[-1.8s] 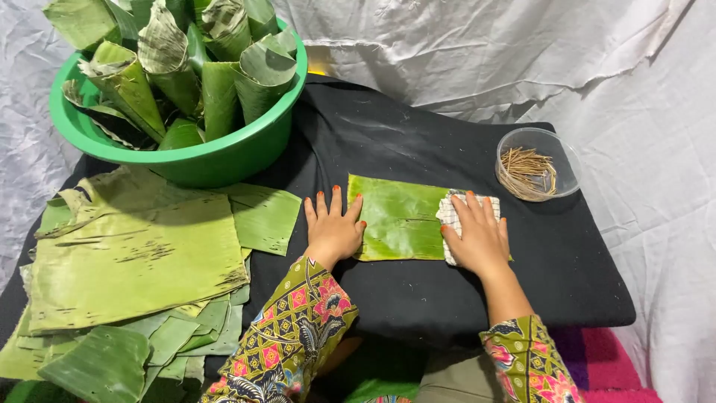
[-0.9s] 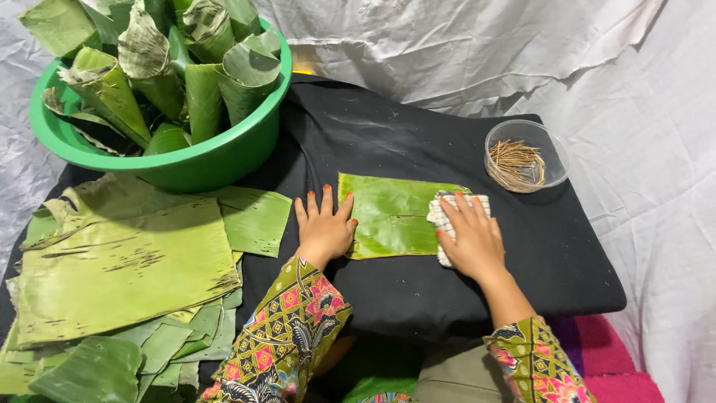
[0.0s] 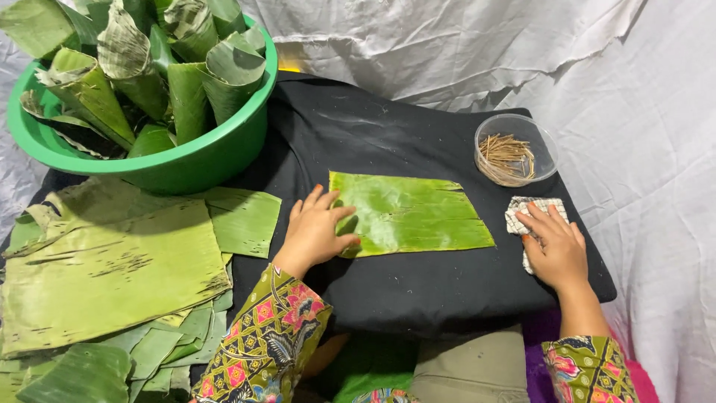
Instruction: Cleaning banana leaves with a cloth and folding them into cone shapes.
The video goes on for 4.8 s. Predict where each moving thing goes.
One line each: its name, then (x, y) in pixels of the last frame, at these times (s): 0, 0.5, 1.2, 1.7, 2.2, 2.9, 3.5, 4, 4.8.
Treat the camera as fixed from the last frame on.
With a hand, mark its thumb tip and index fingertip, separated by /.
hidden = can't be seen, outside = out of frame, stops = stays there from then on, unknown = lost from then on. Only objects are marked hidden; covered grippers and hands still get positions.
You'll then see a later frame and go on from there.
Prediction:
left hand: (358, 243)/(352, 210) (346, 266)/(348, 239) (345, 252)/(344, 247) (344, 253)/(340, 248) (343, 249)/(342, 247) (341, 237)/(340, 234) (338, 231)/(344, 223) (332, 224)/(339, 223) (331, 196)/(331, 181)
right hand: (526, 238)/(519, 215) (525, 238)/(520, 214) (526, 239)/(519, 213) (524, 239)/(520, 214) (524, 239)/(520, 214) (517, 244)/(518, 213) (469, 241)/(462, 222) (491, 235)/(481, 228) (488, 199)/(490, 189)

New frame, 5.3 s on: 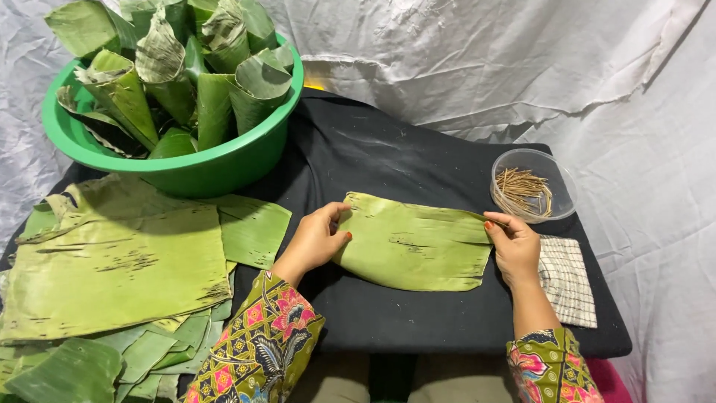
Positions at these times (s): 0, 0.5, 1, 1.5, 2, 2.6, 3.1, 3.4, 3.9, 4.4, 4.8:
glossy banana leaf piece: (414, 243) (411, 240) (408, 235) (404, 233) (396, 229) (396, 230) (400, 230) (402, 230) (418, 230) (425, 233) (424, 231)
left hand: (346, 238)/(349, 210) (342, 233)/(340, 211) (334, 228)/(329, 202) (337, 235)/(327, 211) (329, 212)/(318, 197) (346, 227)/(344, 212) (355, 227)/(350, 201) (355, 230)/(358, 212) (374, 235)/(389, 220) (383, 243)/(399, 230) (388, 247)/(392, 218)
right hand: (485, 223)/(487, 215) (489, 227)/(486, 212) (487, 233)/(487, 225) (482, 236)/(481, 229) (471, 246)/(468, 241) (461, 252)/(458, 246) (459, 252)/(455, 241) (458, 254)/(455, 244) (456, 252)/(454, 242) (452, 233)/(453, 200) (444, 231)/(443, 211)

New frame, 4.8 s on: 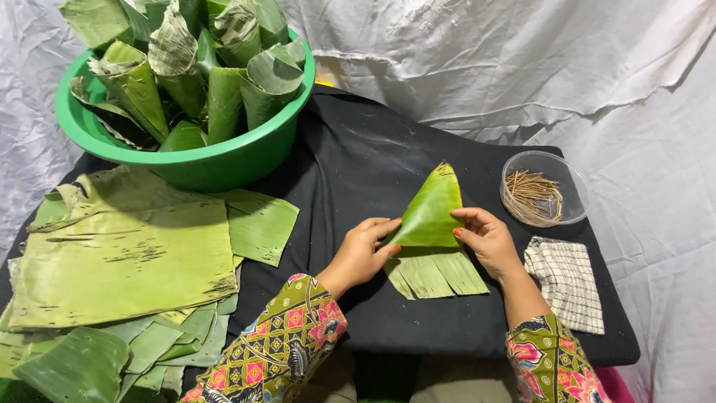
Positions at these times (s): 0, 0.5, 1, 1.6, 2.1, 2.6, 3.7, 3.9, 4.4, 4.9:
glossy banana leaf piece: (433, 233) (431, 236) (433, 236) (439, 232) (440, 232) (428, 236) (412, 240) (413, 240) (413, 240) (405, 231)
left hand: (396, 248)/(401, 219) (385, 242)/(393, 221) (383, 260)/(406, 232) (393, 278)/(400, 246) (397, 256)/(384, 220) (386, 236)/(388, 238) (383, 244)/(374, 228) (393, 256)/(381, 228) (386, 255)/(377, 225) (372, 238)/(357, 211)
right hand: (453, 233)/(453, 213) (447, 243)/(446, 224) (450, 238)/(448, 225) (457, 230)/(455, 217) (456, 228)/(456, 214) (451, 228)/(452, 216) (446, 235)/(439, 226) (445, 236)/(438, 225) (443, 234)/(432, 231) (430, 261)/(426, 228)

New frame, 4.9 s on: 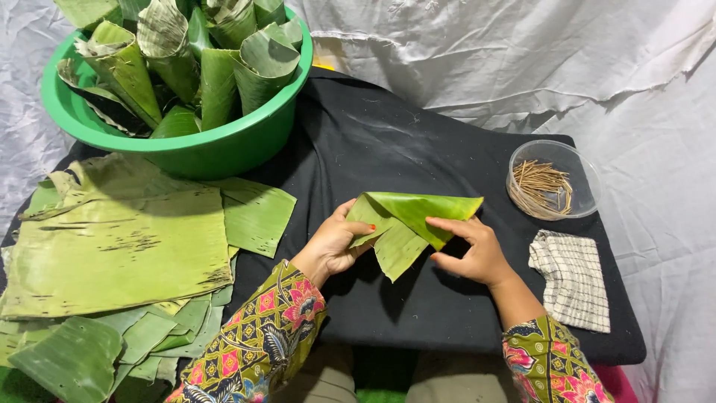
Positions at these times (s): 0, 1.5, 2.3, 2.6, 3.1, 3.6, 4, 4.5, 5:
glossy banana leaf piece: (408, 223) (414, 214) (424, 215) (430, 225) (417, 236) (413, 242) (415, 237) (408, 260) (406, 259)
left hand: (374, 230)/(359, 202) (381, 226)/(383, 225) (413, 258)/(410, 207) (415, 265)/(410, 212) (407, 252)/(414, 235) (409, 247)/(409, 244) (414, 265)/(406, 217) (405, 240)/(416, 247) (419, 251)/(423, 253)
right hand: (433, 254)/(430, 220) (444, 236)/(456, 201) (455, 228)/(469, 187) (456, 235)/(472, 187) (430, 224)/(432, 171) (423, 219)/(421, 184) (420, 225)/(425, 181) (413, 234)/(415, 192) (416, 235)/(415, 198)

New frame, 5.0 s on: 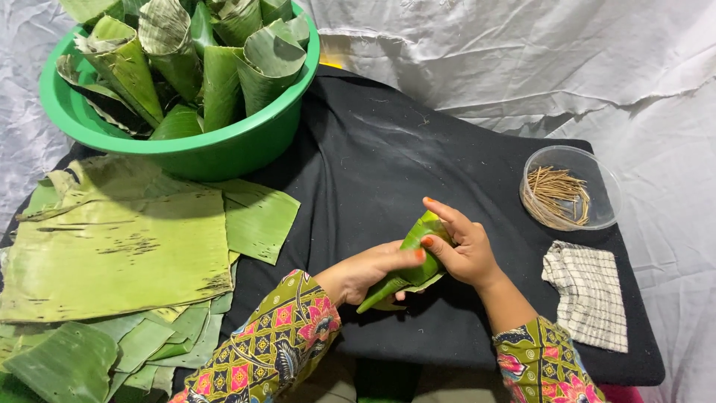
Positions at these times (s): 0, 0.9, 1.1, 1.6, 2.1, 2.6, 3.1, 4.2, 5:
glossy banana leaf piece: (412, 262) (414, 237) (419, 243) (412, 261) (413, 259) (412, 251) (408, 220) (419, 205) (417, 205)
left hand: (425, 255)/(429, 255) (422, 260)/(410, 214) (420, 272)/(417, 218) (407, 238)/(420, 238) (416, 236)/(420, 238) (421, 256)/(423, 249) (405, 230)/(411, 222) (408, 232)/(400, 200) (412, 232)/(405, 191)
right hand: (422, 238)/(422, 200) (444, 223)/(440, 191) (442, 222)/(440, 190) (425, 236)/(428, 190) (423, 230)/(427, 190) (431, 231)/(432, 189) (429, 241)/(476, 169) (415, 252)/(415, 210) (416, 240)/(417, 218)

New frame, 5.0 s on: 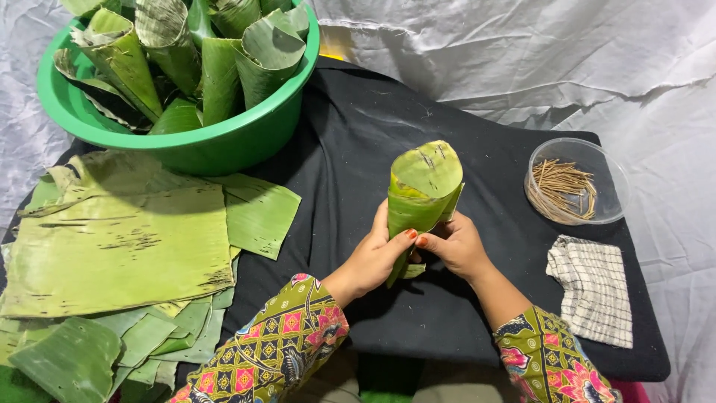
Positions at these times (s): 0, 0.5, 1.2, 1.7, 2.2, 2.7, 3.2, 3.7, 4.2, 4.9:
glossy banana leaf piece: (420, 204) (424, 199) (427, 198) (423, 199) (479, 175) (531, 182) (524, 179) (523, 179) (513, 174) (510, 167)
thin wooden pin: hidden hidden hidden hidden hidden hidden hidden (592, 190) (548, 191) (525, 197)
left hand: (414, 231)/(407, 190) (422, 244)/(379, 182) (411, 240)/(398, 186) (408, 238)/(396, 188) (466, 211)/(454, 163) (530, 210)/(510, 176) (524, 207)/(503, 177) (523, 206)/(501, 177) (514, 199)/(489, 171) (507, 198)/(485, 165)
right hand: (418, 239)/(419, 217) (418, 232)/(422, 212) (415, 231)/(424, 206) (454, 200)/(432, 190) (535, 175)/(523, 150) (586, 197)/(585, 188) (577, 194)/(577, 190) (604, 197)/(601, 206) (561, 202)/(554, 193) (543, 204)/(532, 197)

